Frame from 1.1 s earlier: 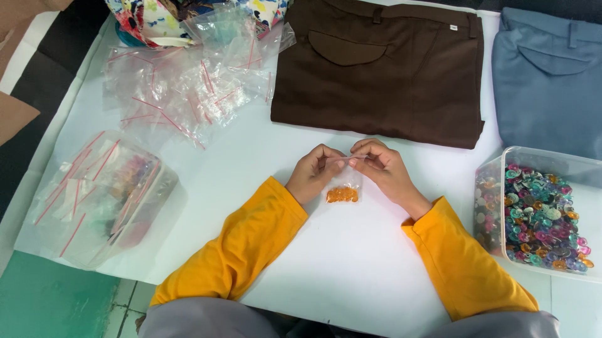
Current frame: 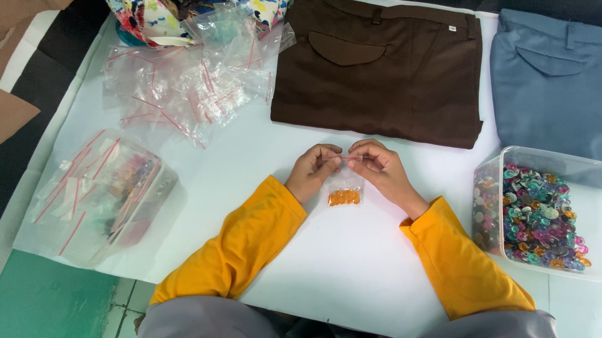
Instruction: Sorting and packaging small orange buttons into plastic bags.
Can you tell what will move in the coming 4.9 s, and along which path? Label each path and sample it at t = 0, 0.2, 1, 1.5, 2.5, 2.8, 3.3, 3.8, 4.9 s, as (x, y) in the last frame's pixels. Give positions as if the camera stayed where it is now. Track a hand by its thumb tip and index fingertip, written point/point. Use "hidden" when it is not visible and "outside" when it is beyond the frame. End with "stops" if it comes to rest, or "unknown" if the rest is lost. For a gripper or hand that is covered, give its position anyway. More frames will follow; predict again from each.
small clear zip bag of orange buttons: (344, 185) (344, 184) (347, 183) (344, 177) (337, 189) (305, 193) (119, 190) (127, 201) (122, 210)
left hand: (337, 160)/(337, 159) (338, 160)/(337, 158) (345, 165)/(345, 162) (335, 154)/(334, 158) (332, 173)/(332, 170) (289, 196)/(285, 193) (71, 210)/(64, 204) (86, 229)/(86, 226) (81, 239)/(63, 231)
right hand: (349, 164)/(349, 158) (350, 162)/(352, 159) (350, 164)/(354, 162) (355, 156)/(355, 155) (337, 180)/(334, 169) (300, 192)/(297, 188) (68, 190)/(48, 194) (81, 198)/(70, 200) (82, 216)/(67, 209)

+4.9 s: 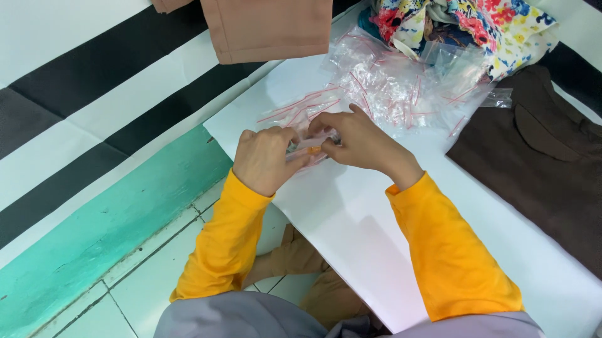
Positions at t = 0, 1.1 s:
left hand: (309, 158)/(296, 144) (387, 204)/(387, 191)
right hand: (326, 143)/(311, 131) (405, 207)/(402, 190)

